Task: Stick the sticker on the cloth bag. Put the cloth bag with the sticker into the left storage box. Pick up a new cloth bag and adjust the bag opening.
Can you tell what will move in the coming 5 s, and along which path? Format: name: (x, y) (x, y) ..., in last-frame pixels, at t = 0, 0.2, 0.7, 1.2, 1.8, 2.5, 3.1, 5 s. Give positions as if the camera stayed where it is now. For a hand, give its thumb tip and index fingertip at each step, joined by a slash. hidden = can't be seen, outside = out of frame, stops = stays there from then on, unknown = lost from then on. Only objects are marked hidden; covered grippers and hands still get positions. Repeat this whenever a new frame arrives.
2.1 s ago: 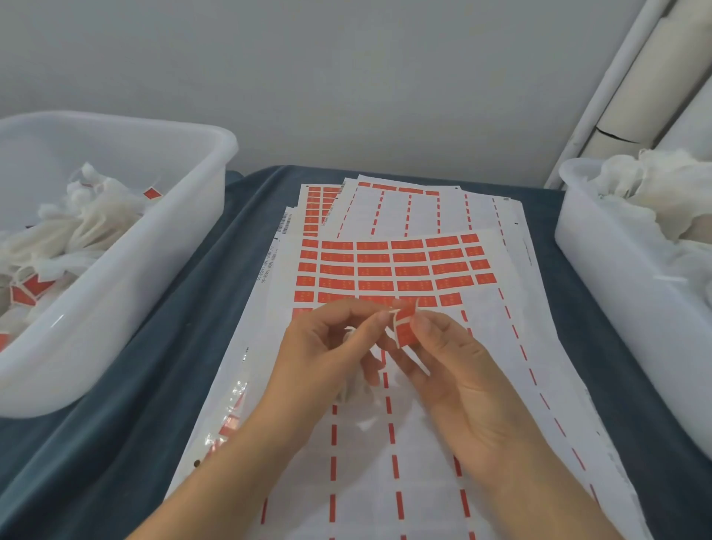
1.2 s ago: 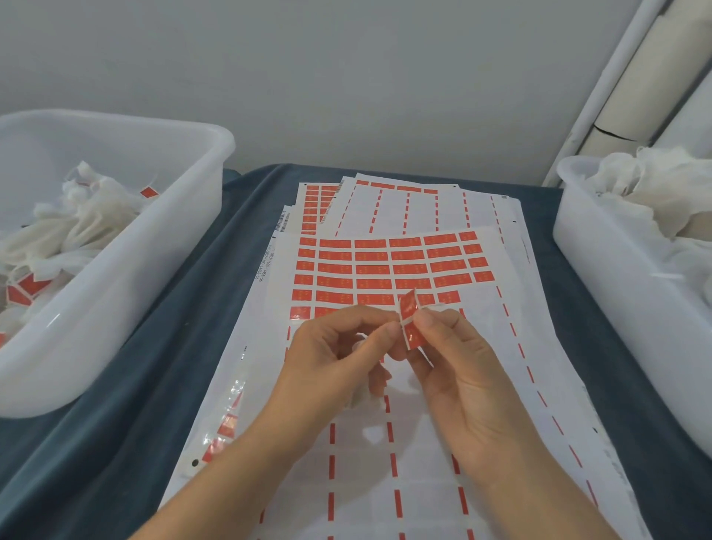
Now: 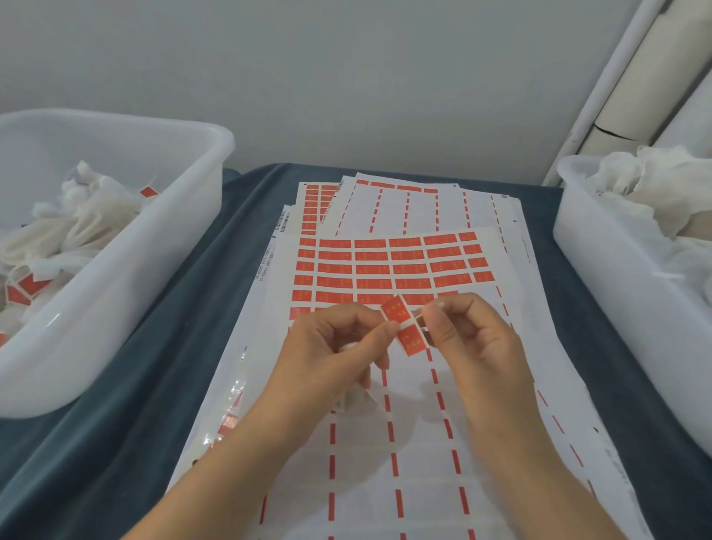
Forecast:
small white cloth drawstring bag: (354, 390) (353, 390) (358, 351) (352, 362) (357, 407) hidden hidden hidden
left hand: (401, 327)/(408, 330) (401, 327)/(409, 336) (423, 338)/(414, 296) (416, 337)/(420, 318) (393, 318)/(408, 322) unknown
right hand: (428, 312)/(419, 311) (415, 321)/(416, 299) (428, 315)/(439, 277) (424, 314)/(448, 273) (415, 322)/(407, 304) unknown

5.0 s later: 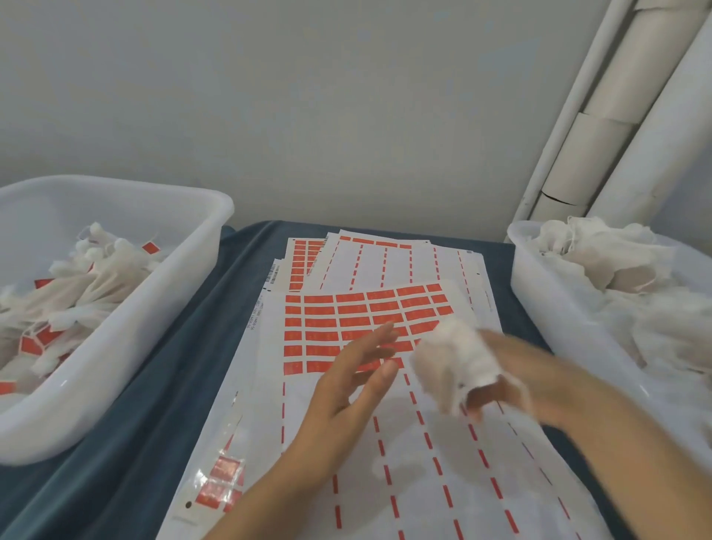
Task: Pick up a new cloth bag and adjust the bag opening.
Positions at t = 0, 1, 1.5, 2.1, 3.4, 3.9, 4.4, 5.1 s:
small white cloth drawstring bag: hidden (382, 374) (362, 389) (381, 366) (407, 406) (402, 393) (397, 409) (409, 405)

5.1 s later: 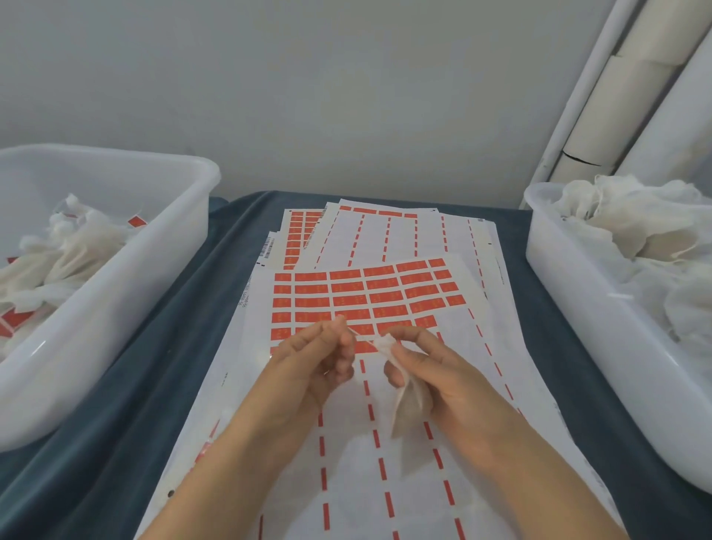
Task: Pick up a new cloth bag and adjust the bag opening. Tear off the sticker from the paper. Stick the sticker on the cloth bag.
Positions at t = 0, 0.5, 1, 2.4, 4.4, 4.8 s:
small white cloth drawstring bag: (408, 390) (349, 351) (313, 370) (306, 375) hidden hidden
red fold-over sticker: (414, 323) (414, 323) (422, 314) (425, 308) (493, 247) (492, 255)
white sheet of red stickers: (386, 406) (386, 406) (396, 388) (391, 392) (374, 411) (374, 411)
left hand: (347, 321)/(361, 347) (315, 296)/(341, 316) (413, 303)/(415, 285) (440, 312)/(434, 292) (431, 323)/(434, 331) (402, 305)/(411, 319)
right hand: (386, 345)/(370, 328) (437, 309)/(443, 294) (443, 320)/(481, 298) (458, 314)/(454, 295) (432, 319)/(476, 261) (480, 292)/(491, 260)

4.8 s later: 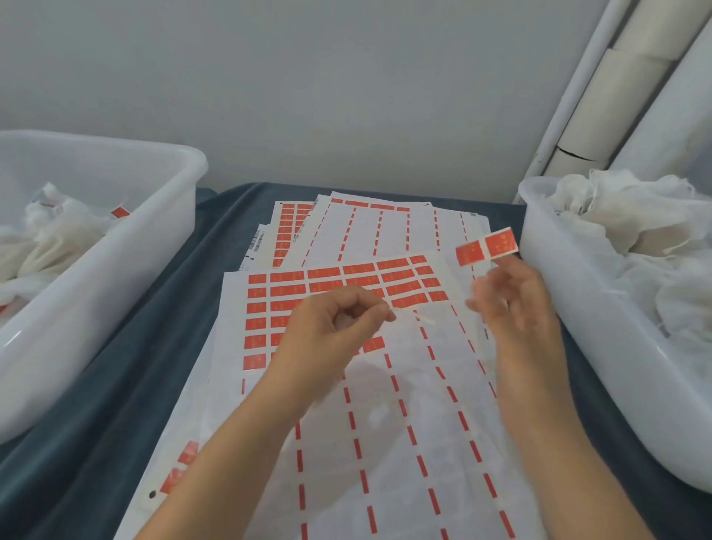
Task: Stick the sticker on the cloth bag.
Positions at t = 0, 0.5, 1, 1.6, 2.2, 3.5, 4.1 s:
small white cloth drawstring bag: hidden (349, 384) (349, 390) (347, 389) (348, 380) hidden (369, 395)
red fold-over sticker: (486, 248) (407, 336) (417, 326) (416, 332) (409, 320) (419, 328) (415, 313)
left hand: (393, 300)/(402, 314) (407, 316)/(417, 326) (404, 308)/(411, 336) (415, 326)/(418, 337) (409, 312)/(409, 333) (431, 337)/(440, 314) (414, 306)/(422, 308)
right hand: (473, 287)/(484, 254) (415, 327)/(402, 324) (422, 321)/(413, 316) (420, 331)/(413, 316) (423, 326)/(411, 314) (428, 319)/(423, 315) (450, 299)/(448, 282)

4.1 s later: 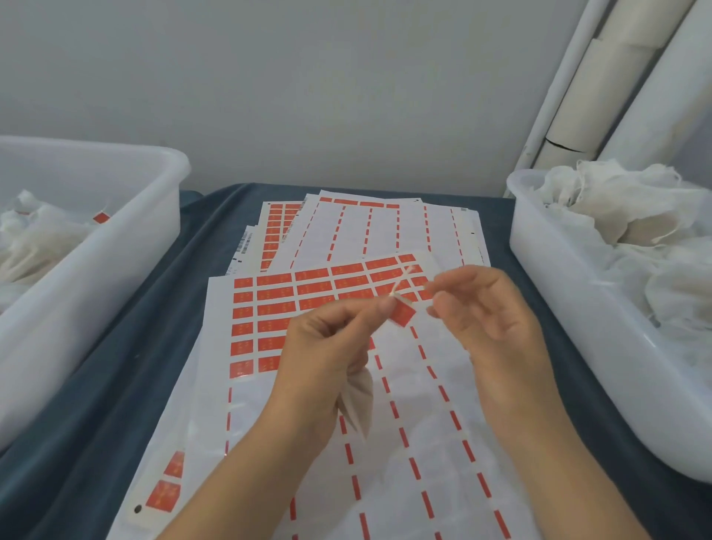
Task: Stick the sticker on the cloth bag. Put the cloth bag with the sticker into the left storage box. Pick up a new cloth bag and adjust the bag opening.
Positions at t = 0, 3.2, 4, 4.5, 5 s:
small white cloth drawstring bag: hidden hidden hidden (695, 300) (362, 371)

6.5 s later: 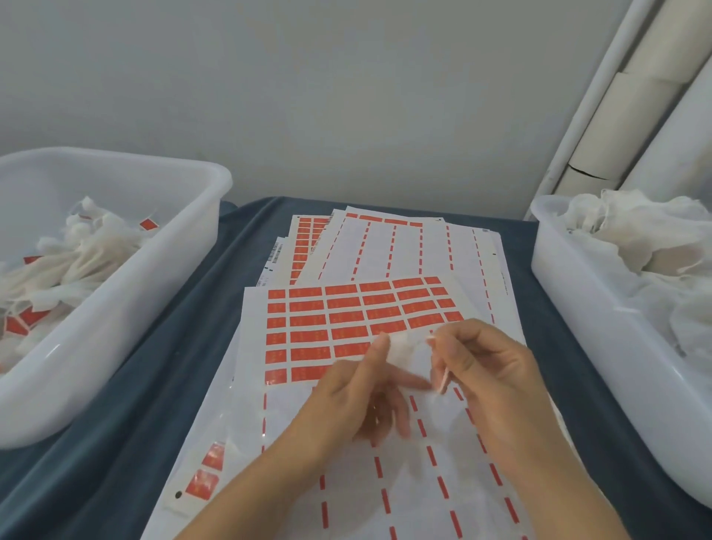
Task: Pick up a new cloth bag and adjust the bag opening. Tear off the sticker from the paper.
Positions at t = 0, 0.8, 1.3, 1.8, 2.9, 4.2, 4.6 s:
small white cloth drawstring bag: (396, 359) (397, 404) (416, 399) (413, 394) (416, 393) (338, 360) hidden
left hand: (398, 339)/(436, 387) (394, 378)/(384, 418) (415, 378)/(420, 392) (407, 370)/(411, 383) (390, 344)/(377, 316) (328, 298)/(359, 300) (406, 307)/(412, 288)
right hand: (436, 341)/(426, 348) (393, 363)/(390, 359) (405, 351)/(412, 323) (408, 361)/(389, 349) (403, 360)/(380, 366) (460, 309)/(476, 289) (462, 309)/(471, 298)

